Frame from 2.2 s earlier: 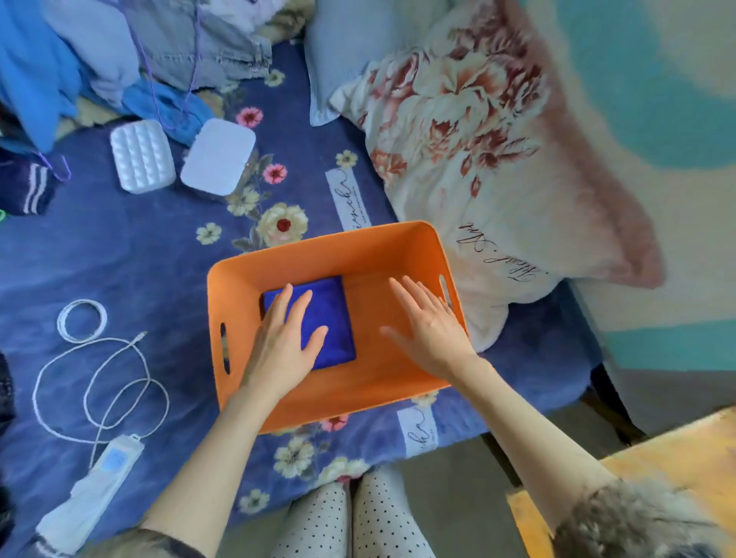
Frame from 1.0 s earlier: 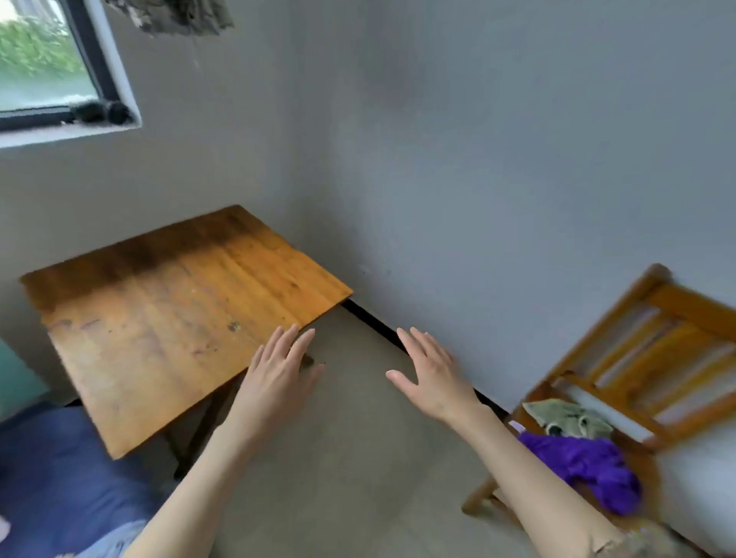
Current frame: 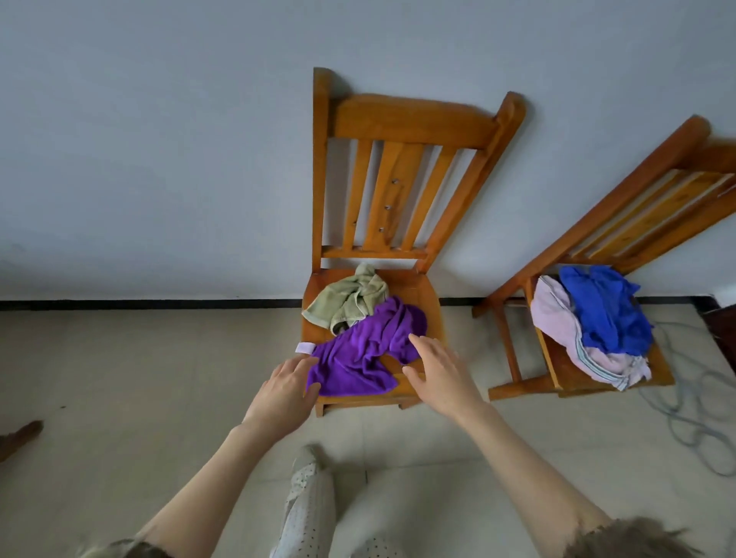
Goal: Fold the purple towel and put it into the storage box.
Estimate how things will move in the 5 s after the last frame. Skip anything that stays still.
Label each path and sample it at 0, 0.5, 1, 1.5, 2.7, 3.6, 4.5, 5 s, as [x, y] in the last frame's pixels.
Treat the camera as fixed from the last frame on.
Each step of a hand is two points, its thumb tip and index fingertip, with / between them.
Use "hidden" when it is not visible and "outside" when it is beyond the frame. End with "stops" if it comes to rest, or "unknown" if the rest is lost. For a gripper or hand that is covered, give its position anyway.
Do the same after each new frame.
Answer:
purple towel: [366, 349] [366, 349] [380, 348] [379, 354] [356, 346] [363, 351] [371, 318] [346, 312]
left hand: [317, 380]/[317, 353] [340, 348]/[341, 332] [365, 362]/[368, 353] [360, 349]/[352, 333] [332, 345]/[334, 338] [341, 386]/[334, 377] [368, 317]/[364, 308] [286, 265]/[295, 266]
right hand: [404, 362]/[410, 329] [391, 318]/[387, 300] [402, 354]/[405, 348] [402, 351]/[407, 344] [361, 359]/[357, 345] [384, 393]/[391, 378] [372, 305]/[370, 310] [321, 262]/[312, 257]

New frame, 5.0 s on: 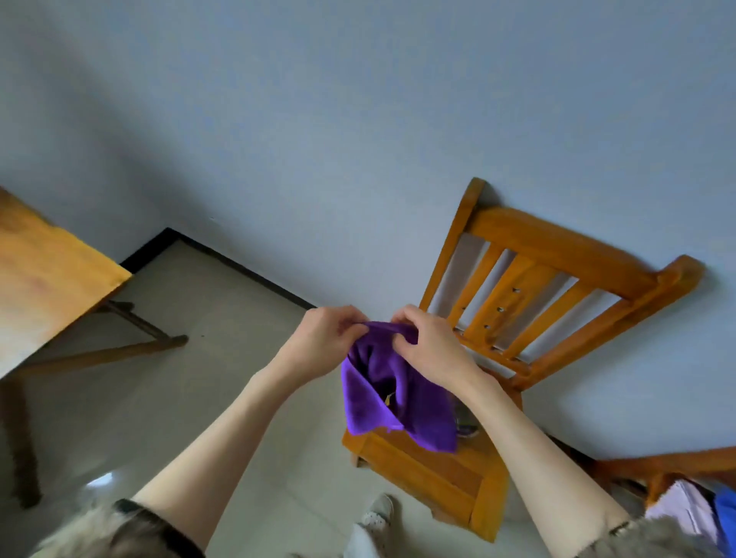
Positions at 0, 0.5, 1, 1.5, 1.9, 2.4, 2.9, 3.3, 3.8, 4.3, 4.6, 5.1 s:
purple towel: [393, 385] [65, 406] outside outside outside outside outside outside outside outside outside outside
left hand: [361, 323]/[369, 327] outside outside outside outside outside outside outside outside outside outside outside
right hand: [392, 333]/[387, 326] [188, 293]/[196, 279] outside outside outside outside outside outside outside outside outside outside

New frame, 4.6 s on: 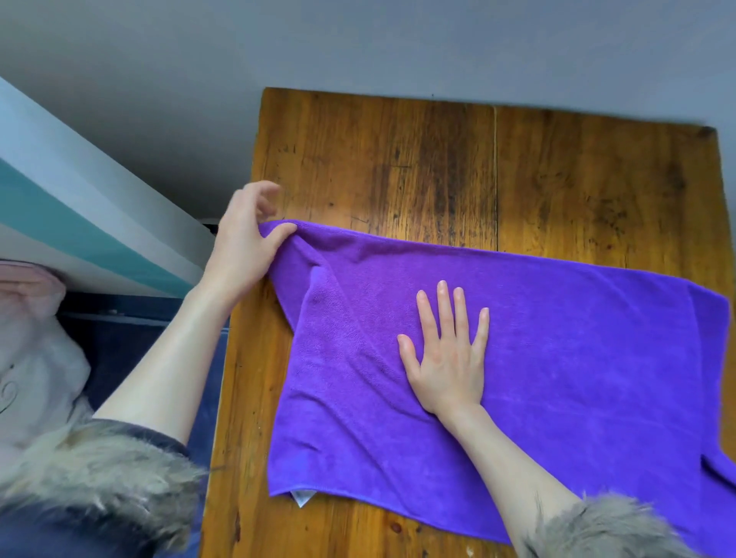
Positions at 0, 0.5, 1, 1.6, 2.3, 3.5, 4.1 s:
purple towel: [495, 385] [494, 385] [486, 384] [472, 393] [466, 394] [486, 388] [518, 401]
left hand: [291, 224]/[282, 194] [298, 315]/[261, 294] [249, 338]/[237, 321] [260, 372]/[250, 382] [222, 462]/[219, 424] [608, 435]/[603, 369] [596, 426]/[599, 366]
right hand: [405, 335]/[424, 295] [405, 333]/[424, 294] [405, 334]/[425, 293] [336, 394]/[353, 341] [335, 394]/[353, 339] [699, 416]/[699, 417] [713, 413]/[695, 408]

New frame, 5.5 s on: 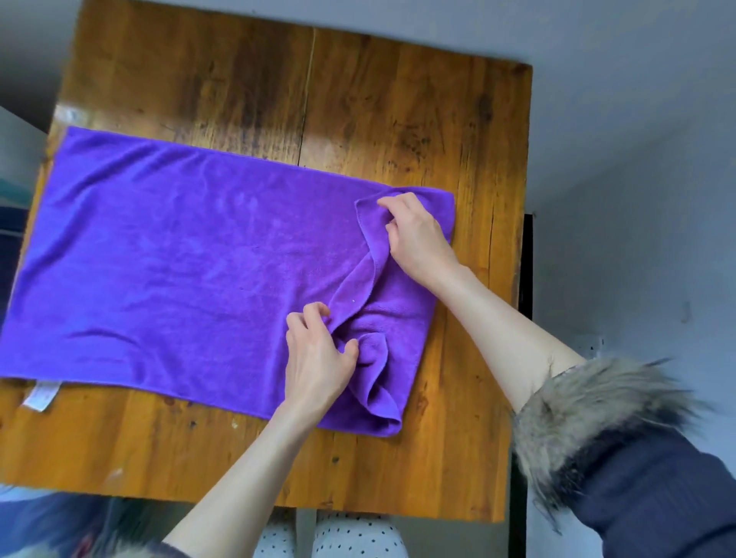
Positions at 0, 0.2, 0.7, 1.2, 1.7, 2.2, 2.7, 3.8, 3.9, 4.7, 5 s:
purple towel: [230, 276] [230, 277] [225, 278] [157, 283] [54, 289] [147, 273] [195, 293] [272, 335] [271, 335] [264, 329] [243, 321]
left hand: [351, 339]/[326, 313] [324, 339]/[327, 327] [309, 323]/[299, 353] [226, 329]/[232, 335] outside [31, 337]/[12, 316] [51, 291]/[47, 260] [140, 222]/[132, 224] [143, 223]/[136, 226] [128, 210]/[127, 217] [80, 203]/[76, 203]
right hand: [395, 223]/[381, 201] [374, 208]/[368, 183] [357, 205]/[361, 202] [252, 211]/[257, 212] outside [118, 198]/[127, 153] [212, 229]/[240, 188] [351, 200]/[354, 198] [357, 201]/[360, 201] [359, 195]/[354, 191] [382, 173]/[375, 166]

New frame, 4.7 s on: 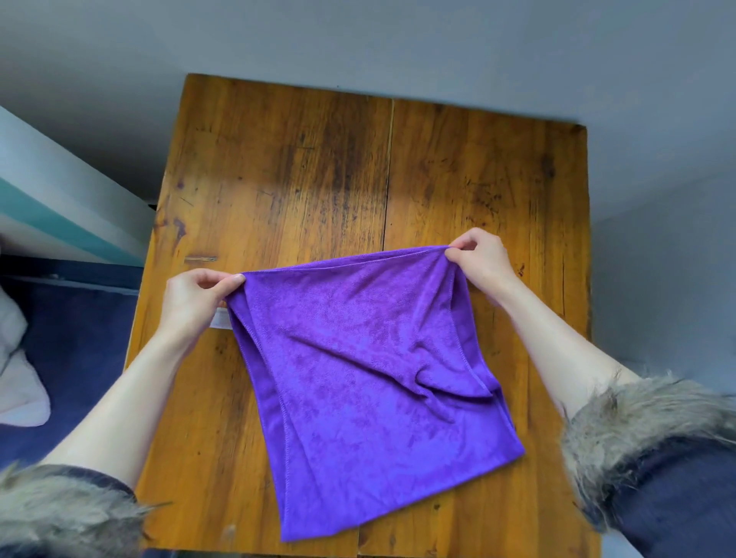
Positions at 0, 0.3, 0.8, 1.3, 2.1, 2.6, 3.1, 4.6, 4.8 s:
purple towel: [370, 382] [372, 381] [312, 322] [303, 249] [315, 207] [360, 196] outside [368, 371] [367, 370]
left hand: [242, 273]/[238, 279] [224, 277]/[224, 278] [7, 154]/[9, 162] unknown
right hand: [448, 252]/[446, 250] [490, 241]/[489, 237] [706, 212]/[725, 208] unknown

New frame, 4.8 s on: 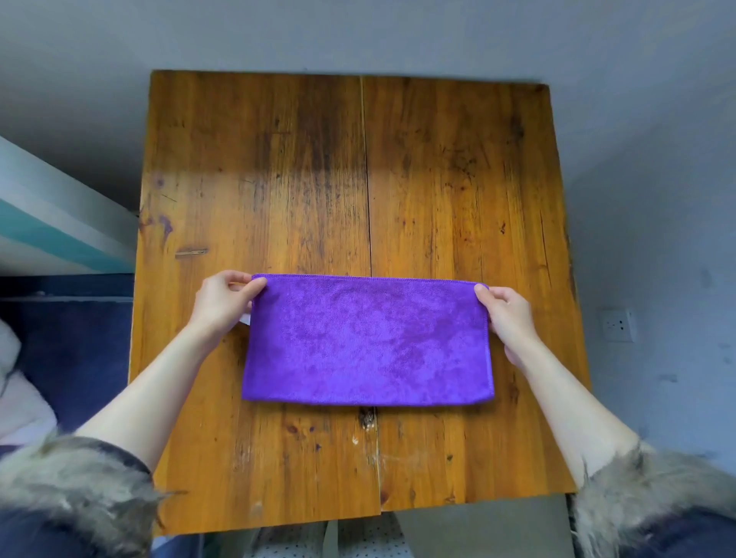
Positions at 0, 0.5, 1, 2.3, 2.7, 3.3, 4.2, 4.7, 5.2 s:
purple towel: [368, 341] [368, 341] [369, 341] [369, 342] [372, 343] [368, 344] [438, 348] stops
left hand: [266, 277]/[256, 281] [260, 284]/[261, 292] [264, 309]/[247, 295] [261, 334]/[243, 313] [263, 336]/[254, 333] [265, 345]/[260, 326] [465, 336]/[460, 311] [482, 347]/[475, 322] [417, 353]/[414, 320]
right hand: [478, 284]/[475, 291] [488, 293]/[476, 303] [480, 318]/[490, 310] [355, 345]/[365, 306] [336, 355]/[346, 318] [334, 354]/[345, 317] [497, 364]/[485, 358] [500, 363]/[484, 357] [476, 321]/[477, 328]

